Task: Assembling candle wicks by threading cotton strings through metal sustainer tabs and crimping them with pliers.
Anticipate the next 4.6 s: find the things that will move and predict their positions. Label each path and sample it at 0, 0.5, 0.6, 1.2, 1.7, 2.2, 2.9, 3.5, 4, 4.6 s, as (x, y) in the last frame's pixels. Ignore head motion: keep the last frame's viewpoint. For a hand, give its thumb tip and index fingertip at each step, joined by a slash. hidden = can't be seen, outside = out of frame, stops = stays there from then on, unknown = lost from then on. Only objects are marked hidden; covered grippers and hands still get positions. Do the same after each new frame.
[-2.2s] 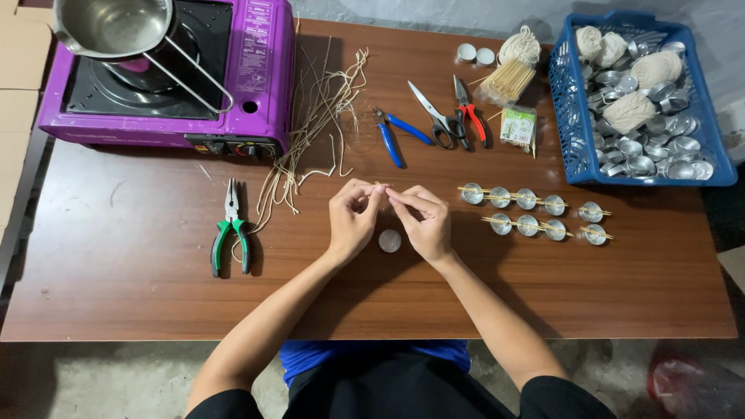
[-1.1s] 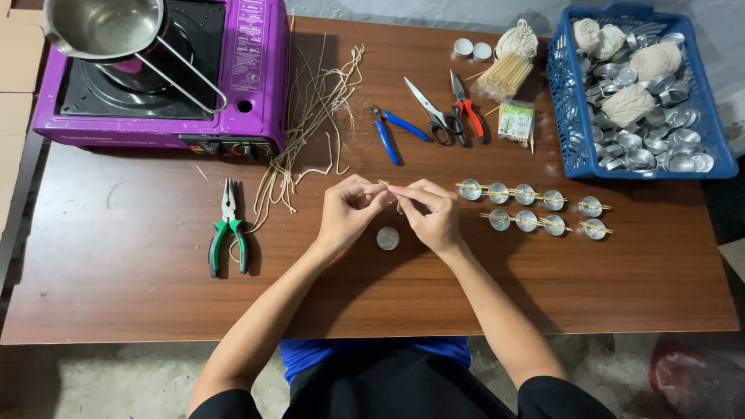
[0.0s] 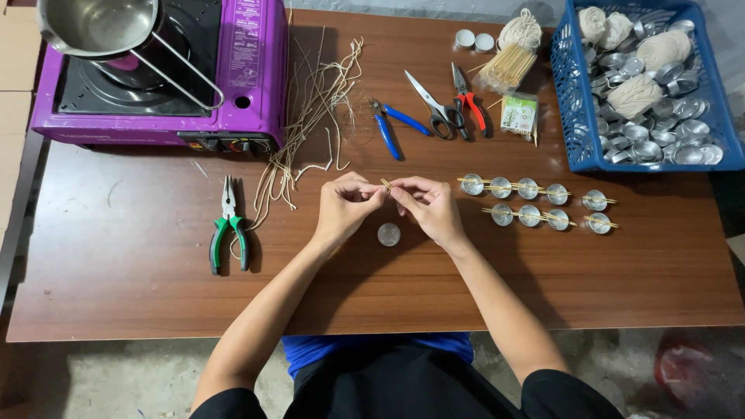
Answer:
pair of thin wooden sticks: (391, 189) (391, 201) (391, 210) (398, 187) (392, 194) (388, 203) (396, 189) (394, 189) (392, 198) (393, 196)
left hand: (386, 193)/(383, 186) (381, 197)/(377, 195) (380, 194)/(372, 196) (373, 197)/(371, 204) (383, 191)/(376, 191) (382, 196)/(369, 196) (369, 189)/(369, 194) (389, 192)/(383, 188) (388, 191)/(392, 191) (389, 194)/(393, 187)
right hand: (392, 189)/(389, 186) (393, 201)/(390, 202) (392, 209)/(389, 209) (397, 186)/(393, 189) (395, 188)/(392, 196) (390, 205)/(391, 210) (397, 186)/(391, 188) (397, 184)/(393, 190) (395, 192)/(393, 205) (396, 196)/(396, 200)

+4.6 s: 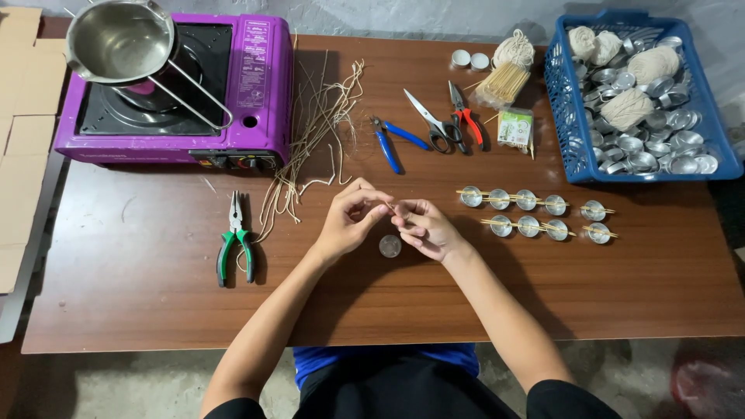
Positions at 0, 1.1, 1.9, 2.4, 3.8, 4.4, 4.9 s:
pair of thin wooden sticks: (392, 208) (389, 207) (386, 201) (384, 202) (370, 181) stops
red and black pliers: (461, 113) (461, 113) (461, 113) (461, 113) (429, 179) (398, 205) (397, 203)
left hand: (388, 206)/(392, 199) (385, 201)/(385, 201) (381, 194)/(382, 195) (374, 189)/(376, 194) (371, 183)/(367, 172) stops
right hand: (396, 208)/(396, 212) (386, 210)/(385, 210) (386, 206)/(388, 199) (389, 201)/(392, 190) (444, 187)/(439, 181) (407, 222)/(417, 223) (396, 215)/(406, 218)

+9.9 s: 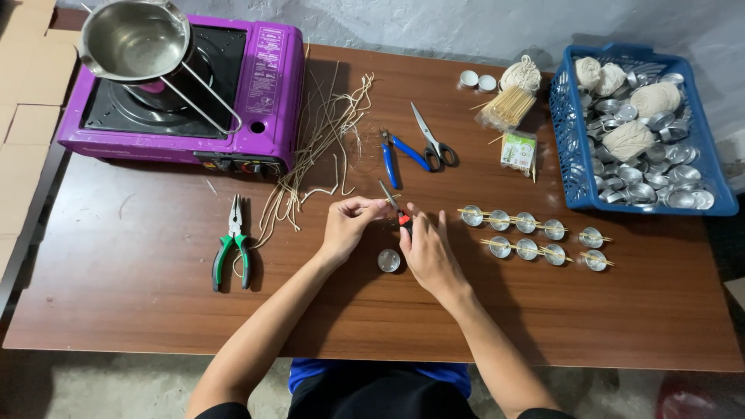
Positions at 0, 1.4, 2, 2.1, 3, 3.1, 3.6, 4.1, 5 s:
pair of thin wooden sticks: (383, 201) (383, 201) (382, 199) (382, 199) (377, 197) (378, 197) (371, 196) (368, 198) (364, 188)
left hand: (388, 202)/(387, 200) (389, 201)/(388, 199) (386, 200)/(385, 199) (387, 200)/(386, 200) (383, 197)/(382, 197) (381, 197)/(380, 197) (380, 197)/(374, 188) (380, 196)/(375, 188) (363, 188)/(361, 181)

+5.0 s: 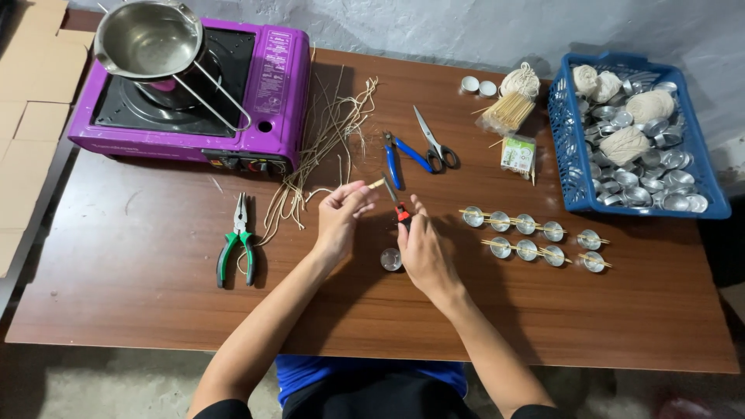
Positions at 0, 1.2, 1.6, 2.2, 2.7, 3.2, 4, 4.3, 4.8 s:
pair of thin wooden sticks: (368, 189) (359, 185) (363, 188) (368, 196) (377, 200) stops
red and black pliers: (402, 214) (479, 152) stops
blue wire cutters: (399, 151) (399, 151) (399, 151) (416, 160) (405, 210) (401, 216) (399, 219) (397, 219) (396, 213)
left hand: (367, 188)/(365, 182) (359, 185)/(364, 175) (363, 188)/(367, 181) (372, 191)/(369, 184) (378, 193)/(379, 188) stops
right hand: (400, 223)/(410, 219) (435, 166)/(454, 153) (389, 185)/(416, 156) (413, 190)/(430, 167) (394, 234)/(401, 201) (391, 233)/(397, 212) (392, 231)/(399, 232) (391, 232)/(397, 237) (393, 232)/(401, 203)

